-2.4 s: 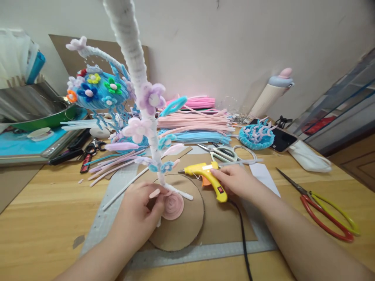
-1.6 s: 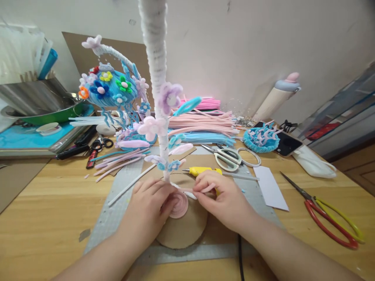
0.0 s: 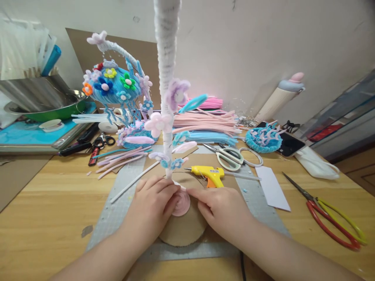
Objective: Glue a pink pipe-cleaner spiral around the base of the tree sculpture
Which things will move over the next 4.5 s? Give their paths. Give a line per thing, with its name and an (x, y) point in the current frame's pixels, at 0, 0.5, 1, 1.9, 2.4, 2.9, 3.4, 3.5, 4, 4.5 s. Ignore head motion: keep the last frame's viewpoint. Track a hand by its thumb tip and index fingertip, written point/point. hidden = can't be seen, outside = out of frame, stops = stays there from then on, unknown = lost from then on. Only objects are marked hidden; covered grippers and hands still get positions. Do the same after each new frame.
left hand: (178, 194)/(182, 189) (174, 194)/(175, 187) (176, 194)/(181, 190) (177, 199)/(182, 192) (166, 189)/(165, 201) (176, 198)/(171, 205) (170, 203)/(184, 198) (169, 203)/(183, 200) (170, 202)/(182, 201) (171, 202)/(182, 203)
right hand: (202, 199)/(185, 191) (201, 201)/(183, 191) (200, 202)/(183, 192) (199, 201)/(187, 201) (199, 203)/(186, 199) (200, 203)/(187, 199) (196, 196)/(187, 197) (195, 192)/(184, 188) (196, 201)/(178, 189) (203, 190)/(192, 183)

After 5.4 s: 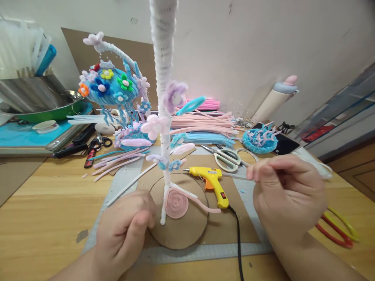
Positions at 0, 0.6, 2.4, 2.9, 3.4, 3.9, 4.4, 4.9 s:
pink pipe-cleaner spiral: (176, 203) (183, 203) (178, 205) (178, 205) (178, 205) (178, 205) (184, 207) (185, 207)
left hand: (158, 206)/(158, 220) (184, 200)/(188, 204) (184, 261)/(166, 259) outside/(210, 244) outside (143, 177)/(142, 179) (174, 205)/(185, 195) (172, 207)/(187, 198)
right hand: (259, 168)/(269, 171) (224, 191)/(220, 190) (215, 202)/(197, 186) outside/(156, 235) unknown

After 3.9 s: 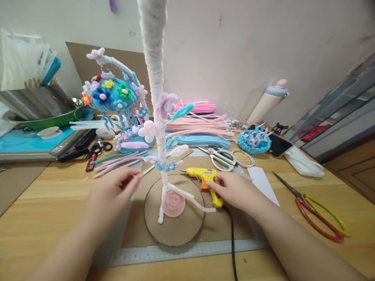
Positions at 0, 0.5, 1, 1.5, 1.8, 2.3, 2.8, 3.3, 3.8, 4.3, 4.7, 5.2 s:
pink pipe-cleaner spiral: (173, 203) (179, 205) (180, 204) (181, 205) (181, 205) (181, 205) (180, 204) (177, 203) (176, 203) (174, 204) (172, 205) (169, 196)
left hand: (142, 178)/(141, 180) (172, 205)/(182, 195) (169, 206)/(184, 198) (169, 207)/(185, 199) (169, 209)/(186, 199) (171, 209)/(186, 199) (172, 207)/(184, 198) (170, 204)/(177, 191) (166, 202)/(172, 192) (165, 204)/(172, 192) (174, 245)/(167, 189) (164, 236)/(164, 182)
right hand: (208, 178)/(221, 189) (201, 184)/(215, 190) (200, 183)/(213, 189) (200, 183)/(213, 189) (201, 183)/(213, 189) (204, 204)/(194, 207) (201, 210)/(186, 208) (201, 209)/(182, 204) (202, 209)/(182, 203) (201, 209)/(185, 208) (200, 211)/(183, 207) (199, 218)/(187, 217)

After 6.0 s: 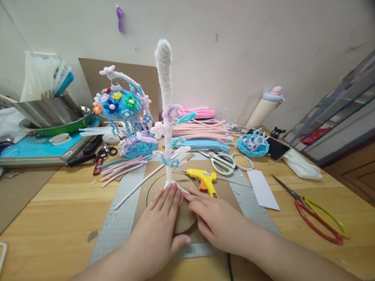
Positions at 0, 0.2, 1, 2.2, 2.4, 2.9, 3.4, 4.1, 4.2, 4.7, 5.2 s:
pink pipe-cleaner spiral: (180, 199) (181, 198) (172, 197) (176, 197) stops
left hand: (191, 236)/(184, 193) (190, 234)/(185, 194) (163, 192)/(163, 187) (158, 185)/(175, 194) (177, 207)/(182, 194) (173, 209)/(180, 195) (172, 210)/(179, 198) (164, 201)/(175, 195) (164, 200)/(176, 195) (166, 202)/(179, 194) (168, 204)/(183, 195)

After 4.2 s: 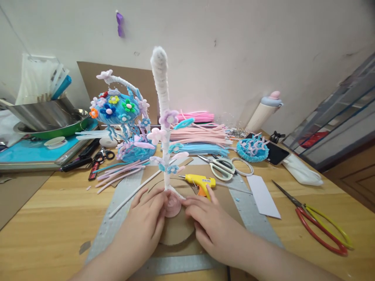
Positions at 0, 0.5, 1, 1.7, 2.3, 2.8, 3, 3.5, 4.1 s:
left hand: (162, 209)/(174, 203) (163, 211)/(177, 201) (165, 212)/(181, 203) (154, 206)/(169, 194) (152, 207)/(165, 198) (157, 207)/(165, 206) (167, 207)/(167, 207) (158, 196)/(156, 203) (151, 182)/(149, 184)

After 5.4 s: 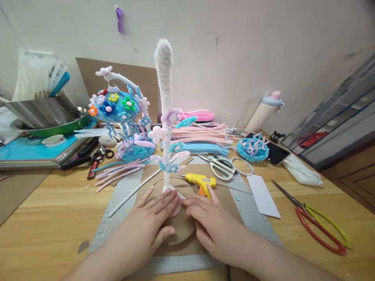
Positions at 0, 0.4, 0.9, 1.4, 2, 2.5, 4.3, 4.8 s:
yellow hot glue gun: (202, 181) (202, 181) (202, 181) (202, 181) (202, 181) (202, 181) hidden (213, 211)
left hand: (172, 229)/(185, 201) (174, 224)/(185, 201) (173, 225)/(183, 199) (168, 210)/(179, 199) (176, 215)/(182, 197) (181, 208)/(185, 205) (176, 201)/(184, 204) (175, 200)/(183, 203)
right hand: (201, 227)/(189, 226) (201, 227)/(188, 225) (201, 226)/(188, 225) (202, 224)/(192, 224) (198, 222)/(201, 222) (198, 199)/(199, 197) unknown

